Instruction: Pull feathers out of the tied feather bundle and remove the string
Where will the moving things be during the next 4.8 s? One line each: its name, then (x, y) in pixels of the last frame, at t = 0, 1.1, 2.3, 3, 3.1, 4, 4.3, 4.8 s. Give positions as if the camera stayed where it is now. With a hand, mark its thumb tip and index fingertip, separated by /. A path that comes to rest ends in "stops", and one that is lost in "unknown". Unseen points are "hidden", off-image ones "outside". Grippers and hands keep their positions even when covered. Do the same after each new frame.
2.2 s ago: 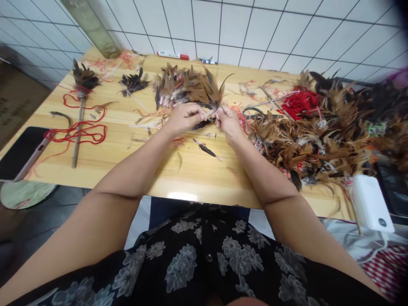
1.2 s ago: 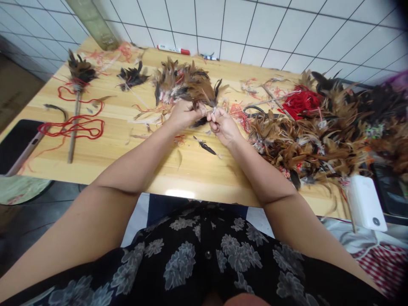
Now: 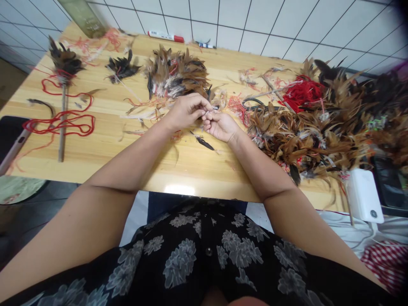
tied brown feather bundle: (208, 102) (209, 100) (210, 101) (213, 100) (213, 101) (203, 108) (204, 112) (205, 112)
left hand: (206, 114)/(207, 112) (209, 103)/(204, 101) (214, 107)/(205, 105) (212, 101)/(205, 103) (212, 102)/(206, 103) (211, 104)/(199, 104) (209, 110)/(202, 108) (207, 112)/(202, 111)
right hand: (202, 116)/(206, 112) (204, 108)/(207, 112) (203, 113)/(207, 111) (203, 107)/(207, 112) (203, 105)/(208, 113) (202, 107)/(209, 106) (203, 109)/(210, 110) (200, 111)/(209, 113)

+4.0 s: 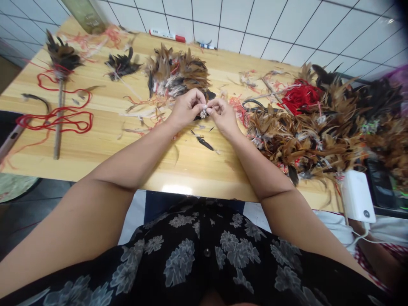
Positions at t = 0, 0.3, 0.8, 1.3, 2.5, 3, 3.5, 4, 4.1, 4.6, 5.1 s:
white string: (204, 113) (205, 116) (206, 117) (202, 113) (209, 113) (208, 112) (208, 111) (211, 115) (212, 115) (209, 116) (208, 114)
left hand: (211, 105)/(200, 104) (209, 110)/(202, 108) (207, 112)/(202, 111) unknown
right hand: (202, 107)/(210, 106) (203, 109)/(210, 110) (201, 111)/(209, 113) (217, 116)/(209, 117) (212, 109)/(207, 116) (202, 105)/(206, 108) (205, 111)/(205, 107) (202, 105)/(208, 110) (202, 107)/(207, 110) (204, 111)/(206, 112) (203, 110)/(206, 111)

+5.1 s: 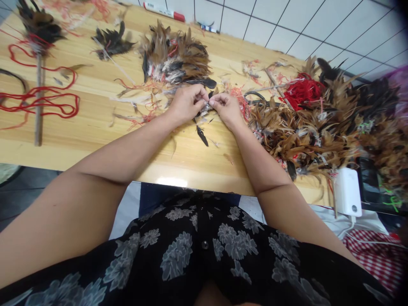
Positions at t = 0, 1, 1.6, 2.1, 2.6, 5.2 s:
tied brown feather bundle: (204, 105) (204, 108) (204, 107) (204, 107) (202, 105) (190, 97)
white string: (208, 105) (207, 109) (207, 108) (208, 108) (213, 107) (313, 125)
left hand: (201, 103)/(205, 101) (206, 102)/(204, 102) (212, 103)/(204, 101) (210, 102)/(203, 100) (209, 96)/(201, 99) (195, 91)/(201, 86)
right hand: (203, 100)/(206, 101) (198, 104)/(207, 104) (197, 101)/(208, 103) (198, 100)/(207, 102) (204, 97)/(210, 103) (320, 126)/(339, 114)

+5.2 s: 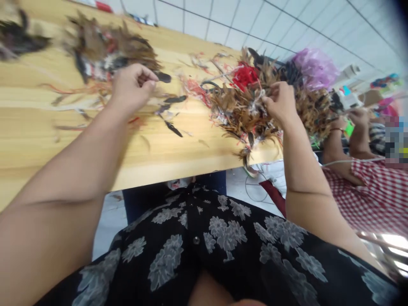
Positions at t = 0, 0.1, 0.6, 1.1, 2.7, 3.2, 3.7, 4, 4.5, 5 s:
tied brown feather bundle: (147, 94) (139, 82) (117, 81) (123, 72) hidden hidden hidden hidden hidden hidden
white string: (258, 99) (259, 97) (250, 91) stops
small tuft of brown feathers: hidden hidden hidden hidden (140, 44) (177, 86) (174, 82) (185, 86) (173, 79) (187, 85)
left hand: (150, 86)/(156, 81) (138, 72)/(144, 65) (105, 101)/(111, 102) (111, 79)/(114, 81) (137, 71)/(133, 70) (163, 98)/(162, 93) (157, 83)/(148, 77) (161, 73)/(147, 74) (167, 81)/(162, 75) (172, 105)/(168, 100)
right hand: (264, 99)/(272, 88) (264, 95)/(273, 79) (175, 110)/(164, 99) (171, 96)/(161, 87) (165, 94)/(163, 95) (164, 82)/(170, 94) (168, 90)/(171, 83) (168, 83)/(175, 73) (167, 84)/(172, 91) (184, 82)/(187, 93)

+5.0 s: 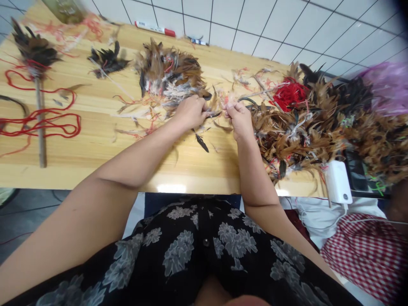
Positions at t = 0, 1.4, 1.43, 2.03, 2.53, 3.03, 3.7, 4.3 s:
small tuft of brown feathers: (224, 102) (210, 97) (210, 96) (203, 95) (204, 94) (203, 94) (208, 97) (205, 96)
left hand: (206, 118)/(203, 113) (214, 115)/(207, 111) (213, 116)/(207, 111) (209, 100)/(203, 103) (210, 99)/(204, 102) (209, 101)/(204, 104) (216, 109)/(206, 105) (214, 116)/(205, 108)
right hand: (221, 99)/(223, 110) (209, 115)/(207, 117) (209, 115)/(207, 117) (203, 113)/(205, 113) (205, 111)/(206, 108) (207, 107)/(208, 109) (197, 105)/(209, 118) (195, 114)/(208, 121)

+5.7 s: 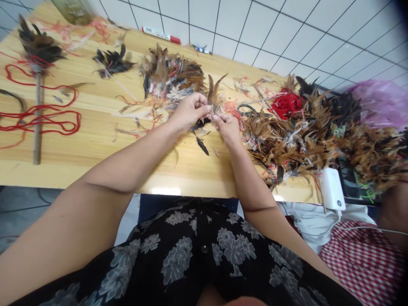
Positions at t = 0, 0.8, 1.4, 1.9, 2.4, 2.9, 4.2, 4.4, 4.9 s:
small tuft of brown feathers: (214, 94) (232, 97) (225, 97) (221, 97) (212, 98) (211, 99) (209, 96) (208, 94) (217, 99)
left hand: (209, 109)/(205, 106) (203, 116)/(197, 118) (201, 123)/(199, 123) (211, 116)/(203, 114) (214, 120)/(204, 113) (221, 115)/(206, 115) (216, 109)/(207, 113) (217, 111)/(205, 112) (215, 116)/(210, 114)
right hand: (204, 111)/(213, 123) (220, 102)/(223, 114) (214, 106)/(217, 117) (209, 108)/(214, 119) (202, 116)/(212, 125) (197, 112)/(207, 124) (203, 111)/(211, 120) (207, 110)/(211, 119) (206, 115)/(212, 123)

